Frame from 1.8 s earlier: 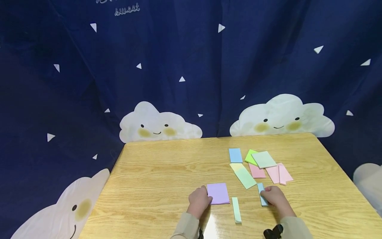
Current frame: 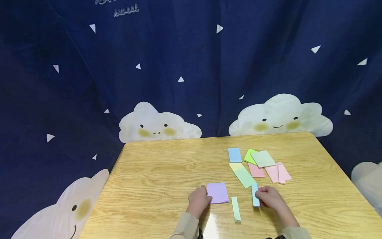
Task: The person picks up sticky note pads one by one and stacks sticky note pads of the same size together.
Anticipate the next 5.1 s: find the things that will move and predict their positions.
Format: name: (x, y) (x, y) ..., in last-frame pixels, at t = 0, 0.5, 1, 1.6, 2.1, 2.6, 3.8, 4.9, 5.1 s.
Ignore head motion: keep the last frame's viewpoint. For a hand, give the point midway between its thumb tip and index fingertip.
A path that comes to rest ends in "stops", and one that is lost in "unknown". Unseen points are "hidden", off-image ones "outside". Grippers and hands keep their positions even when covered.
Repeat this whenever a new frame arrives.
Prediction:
narrow light blue sticky note pad: (255, 195) (251, 196) (244, 201) (237, 206) stops
right hand: (259, 194) (255, 194) (247, 200) (240, 205) (240, 206) (240, 205) (266, 176) (276, 176) (279, 175)

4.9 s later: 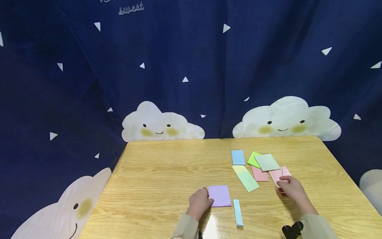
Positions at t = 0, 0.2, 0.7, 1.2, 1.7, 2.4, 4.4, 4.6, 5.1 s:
narrow pink sticky note pad: (285, 174) (285, 174) (285, 174) (285, 174) (285, 178) (286, 180) hidden (281, 186) (278, 188)
right hand: (281, 180) (284, 180) (295, 181) (290, 185) (287, 189) (288, 191) unknown

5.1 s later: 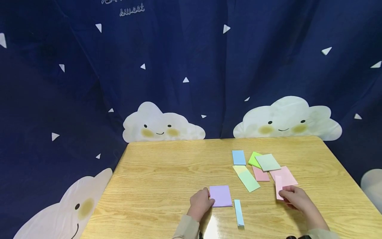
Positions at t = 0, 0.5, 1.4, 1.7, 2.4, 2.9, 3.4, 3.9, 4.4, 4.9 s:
narrow pink sticky note pad: (279, 188) (275, 190) (262, 200) (257, 202) (244, 209) (239, 212) stops
right hand: (282, 191) (277, 194) (265, 204) (260, 207) (248, 214) (243, 216) (242, 217) (250, 205) (257, 192) (261, 187)

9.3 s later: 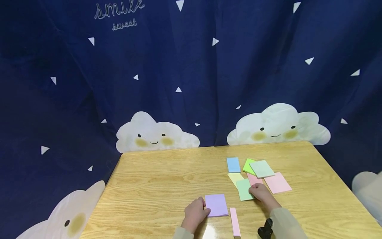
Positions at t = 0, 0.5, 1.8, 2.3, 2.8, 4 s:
rectangular mint green sticky note pad: (245, 189) (247, 190) (249, 193) (251, 196) (254, 200) (256, 206)
right hand: (253, 192) (254, 192) (256, 195) (259, 197) (261, 202) (263, 207)

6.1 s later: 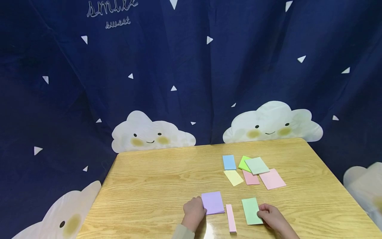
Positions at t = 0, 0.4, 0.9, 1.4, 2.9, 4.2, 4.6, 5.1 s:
right hand: (259, 213) (261, 213) (262, 213) (262, 214) (275, 192) (283, 182) stops

